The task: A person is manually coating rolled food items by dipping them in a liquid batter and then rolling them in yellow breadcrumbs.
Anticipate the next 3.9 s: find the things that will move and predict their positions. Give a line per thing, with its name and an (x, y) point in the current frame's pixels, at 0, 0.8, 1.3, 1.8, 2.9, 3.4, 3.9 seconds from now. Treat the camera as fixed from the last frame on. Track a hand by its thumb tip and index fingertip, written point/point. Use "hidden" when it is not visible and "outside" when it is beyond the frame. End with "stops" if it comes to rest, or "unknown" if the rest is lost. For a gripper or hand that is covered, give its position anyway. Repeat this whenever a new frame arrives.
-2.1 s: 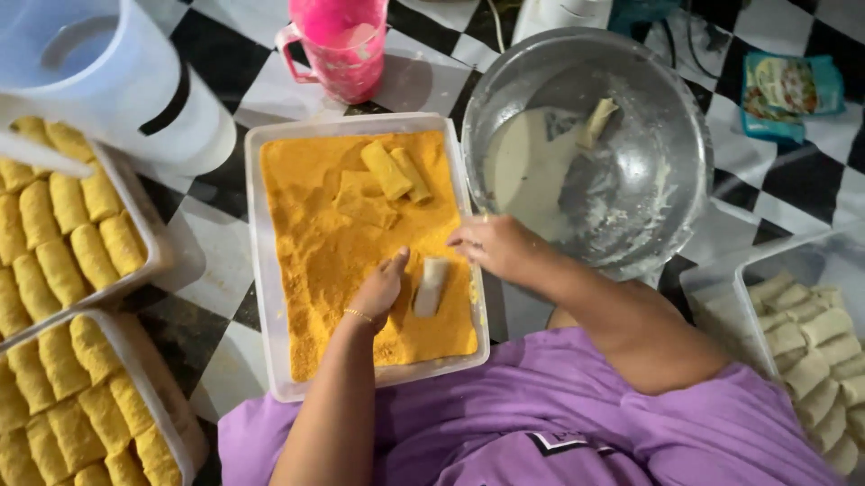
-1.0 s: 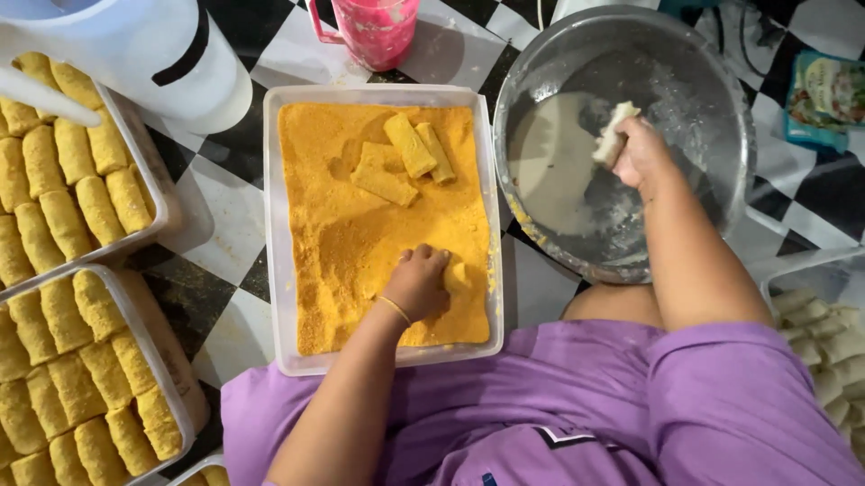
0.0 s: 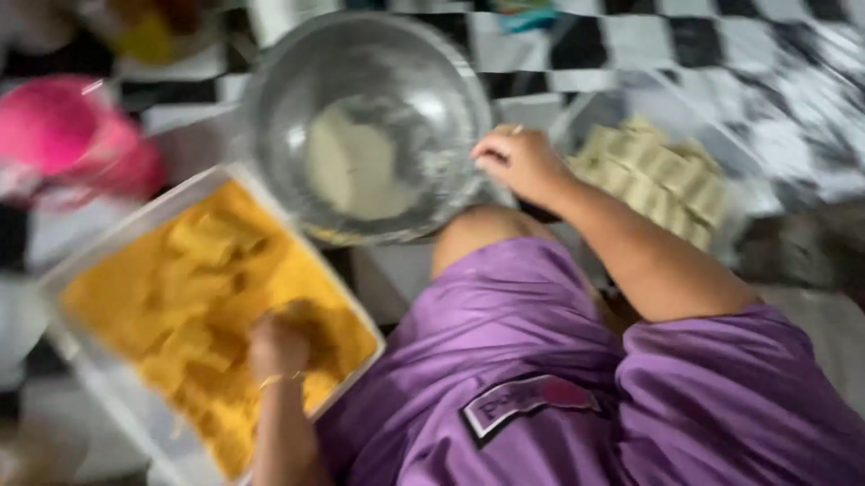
filled wrapper roll: (328, 289) (322, 315) (330, 307) (211, 312) hidden (175, 307) (175, 307)
filled wrapper roll: hidden hidden hidden hidden hidden (413, 122) (374, 173)
filled wrapper roll: hidden hidden hidden hidden hidden (431, 147) (427, 173)
filled wrapper roll: hidden hidden hidden hidden hidden (437, 160) (425, 194)
left hand: (296, 312)/(293, 310) (294, 335)/(277, 307) (342, 326)/(316, 306) (200, 350)/(201, 338) (241, 365)/(235, 357) (251, 359)/(242, 353) (251, 361)/(245, 354)
right hand: (483, 164)/(481, 160) (613, 143)/(644, 148) (613, 136)/(615, 147) (607, 153)/(605, 155) (617, 137)/(627, 131) (438, 121)/(436, 105) (599, 95)/(598, 94)

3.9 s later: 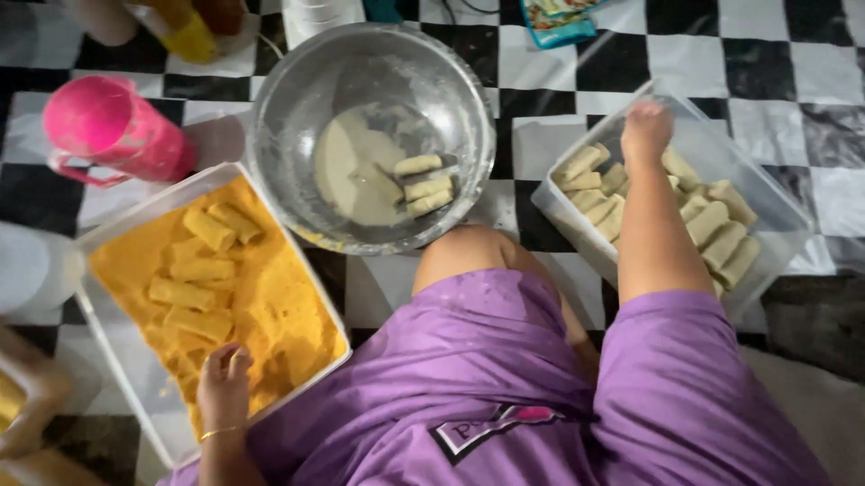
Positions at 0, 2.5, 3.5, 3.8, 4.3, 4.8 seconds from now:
filled wrapper roll: (377, 184) hidden (373, 184) (363, 177) (273, 318) (293, 321)
filled wrapper roll: hidden hidden (345, 146) (345, 146) (345, 146) (391, 137)
left hand: (240, 355)/(238, 347) (257, 340)/(252, 335) (260, 321)/(248, 309) (299, 330)/(278, 298) (265, 315)/(282, 320) (278, 326)/(254, 327)
right hand: (626, 111)/(626, 109) (644, 111)/(663, 86) (375, 193)/(382, 172) (331, 171)/(334, 168) (272, 294)/(255, 289) (394, 147)/(395, 127)

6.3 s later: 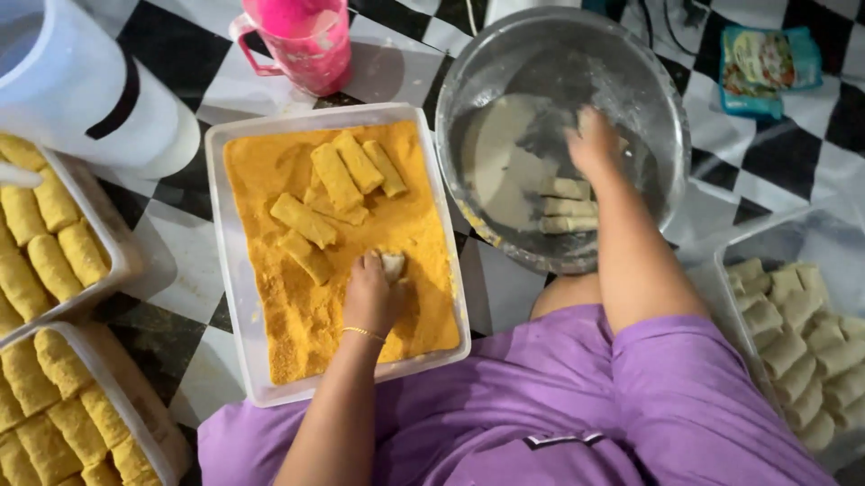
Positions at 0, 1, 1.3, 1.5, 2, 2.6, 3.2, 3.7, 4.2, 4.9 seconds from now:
filled wrapper roll: (392, 266) (395, 222) (391, 173) stops
filled wrapper roll: hidden (533, 139) (545, 121) (489, 133) (420, 238) (411, 267) (373, 254) (246, 204) stops
filled wrapper roll: (588, 155) (588, 155) (588, 155) (588, 155) (575, 150) (567, 147) (505, 177) (509, 137) (403, 273) (401, 262)
filled wrapper roll: (568, 189) (568, 189) (568, 189) (568, 189) (568, 189) (568, 189) (568, 189) (568, 189) (568, 189) (518, 170)
left hand: (415, 286)/(386, 258) (400, 249)/(381, 229) (417, 285)/(389, 258) (405, 283)/(380, 280) (427, 263)/(402, 235) (397, 251)/(379, 238) (393, 254)/(371, 236) (419, 286)/(393, 254) (414, 260)/(400, 266) (376, 223)/(391, 226)
right hand: (564, 132)/(581, 111) (533, 129)/(537, 125) (562, 94)/(538, 101) (499, 153)/(497, 114) (532, 119)/(526, 110) (563, 138)/(569, 128) (509, 191)/(502, 172) (497, 142)/(508, 101) (482, 157)/(472, 150) (522, 174)/(531, 143)

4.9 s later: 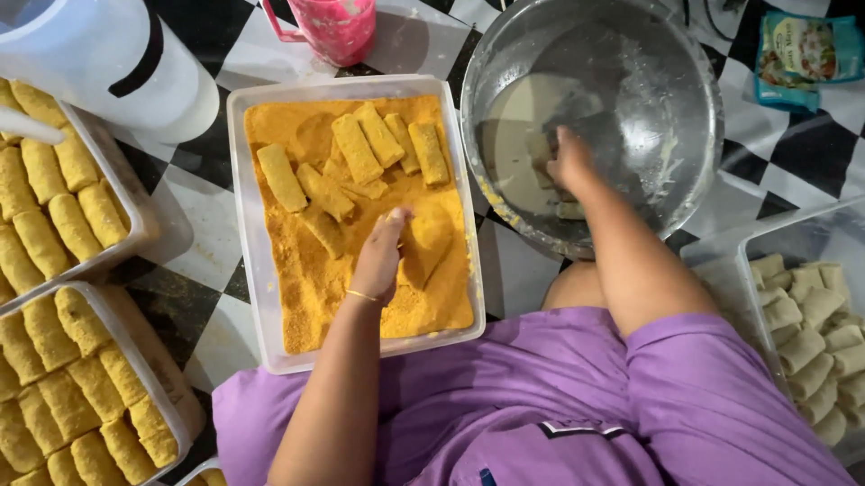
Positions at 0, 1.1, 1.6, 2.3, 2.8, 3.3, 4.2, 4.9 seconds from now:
filled wrapper roll: (426, 247) (305, 139) stops
filled wrapper roll: (543, 162) (429, 214) (404, 248) (404, 245) (412, 264) (418, 268) (373, 92) (373, 92)
filled wrapper roll: (576, 210) (576, 210) (577, 191) (542, 178) (525, 188) (539, 144) (505, 155) (418, 251)
filled wrapper roll: (570, 211) (570, 211) (570, 211) (570, 211) (570, 211) hidden hidden (553, 165)
left hand: (399, 207)/(412, 211) (401, 217)/(402, 237) (414, 253)/(387, 244) (407, 269)/(380, 246) (407, 227)/(408, 224) (434, 289)/(402, 250) (403, 250)/(388, 234) (420, 240)/(395, 223)
right hand: (546, 167)/(557, 135) (474, 204)/(451, 199) (572, 190)/(596, 200) (562, 159)/(569, 146) (525, 187)/(516, 181) (532, 135)/(521, 136) (500, 195)/(497, 140) (562, 173)/(563, 149)

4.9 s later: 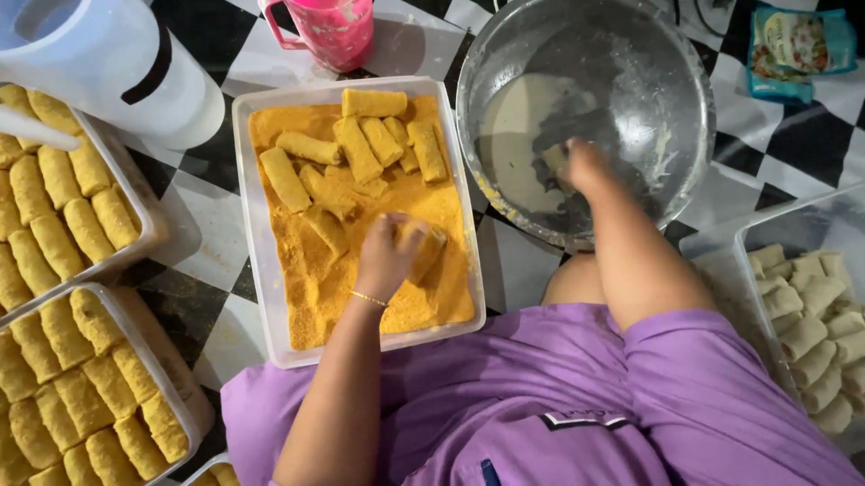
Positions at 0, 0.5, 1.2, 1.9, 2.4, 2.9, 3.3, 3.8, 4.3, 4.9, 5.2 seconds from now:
filled wrapper roll: (423, 250) (431, 244) (424, 104) stops
filled wrapper roll: (557, 162) (522, 175) (553, 119) (412, 238) (399, 229) (399, 229) (393, 236) (395, 243) (297, 208) (308, 192) (280, 200)
filled wrapper roll: hidden hidden hidden hidden hidden hidden hidden hidden (805, 209) (579, 158) (546, 145)
filled wrapper roll: hidden hidden hidden hidden hidden hidden hidden hidden (783, 228) (598, 153) (563, 141)
filled wrapper roll: hidden hidden hidden hidden hidden hidden hidden hidden (775, 244) (603, 178) (581, 143)
left hand: (424, 239)/(400, 222) (436, 266)/(413, 240) (405, 214)/(392, 194) (430, 258)/(416, 241) (368, 237)/(328, 237) (355, 238)/(363, 220) (421, 258)/(390, 257) (419, 247)/(401, 244) (333, 219)/(322, 213) (344, 196)/(324, 177) (327, 181)/(310, 164)
right hand: (566, 170)/(568, 145) (520, 182)/(526, 180) (537, 135)/(566, 93) (560, 145)/(559, 137) (836, 270)/(838, 272) (741, 269)/(750, 274) (713, 268)/(736, 267) (720, 270)/(743, 274) (793, 220)/(824, 204) (619, 156)/(609, 127) (773, 184)/(792, 166)

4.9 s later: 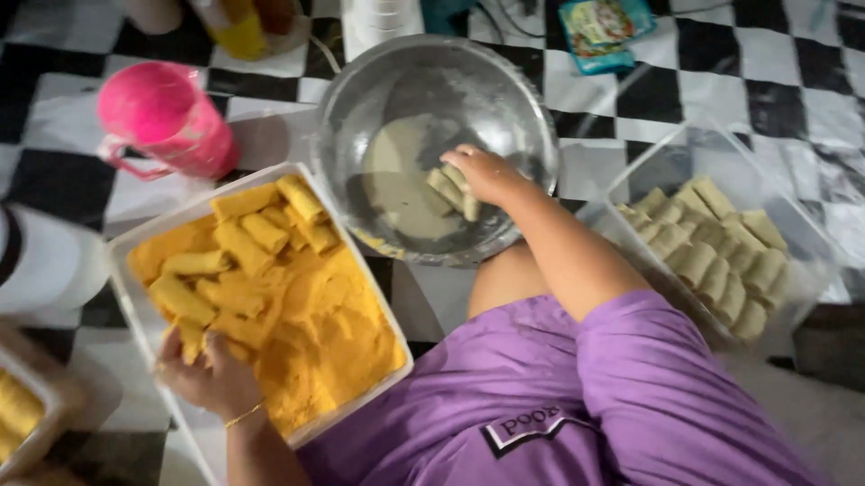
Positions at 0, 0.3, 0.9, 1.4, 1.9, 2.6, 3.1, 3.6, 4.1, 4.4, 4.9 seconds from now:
filled wrapper roll: (189, 337) (164, 359) stops
filled wrapper roll: (443, 190) (409, 191) (409, 191) (409, 191) (409, 191) (409, 191) (409, 191) (394, 214) (383, 215) (393, 195) (332, 227)
filled wrapper roll: (457, 180) (423, 182) (423, 182) (423, 182) (423, 182) (423, 182) (423, 182) hidden hidden hidden hidden
filled wrapper roll: (470, 200) (437, 178) stops
bunch of pale wrapper rolls: hidden hidden hidden hidden (653, 168) (420, 155) (406, 147) stops
left hand: (210, 336)/(178, 330) (184, 331)/(155, 327) (201, 341)/(191, 338) (230, 344)/(210, 336) (234, 340)/(220, 334) (242, 337)/(224, 331) (236, 336)/(221, 339) (238, 336)/(226, 337) (261, 335)/(247, 331) (329, 347)/(312, 315) (296, 354)/(294, 350)
right hand: (467, 181)/(447, 160) (603, 153)/(611, 131) (612, 192)/(641, 197) (625, 197)/(650, 185) (653, 167)/(670, 151) (436, 141)/(430, 118) (411, 191)/(415, 181) (400, 213)/(391, 201) (374, 212)/(374, 208) (378, 161)/(366, 194) (331, 257)/(305, 222)

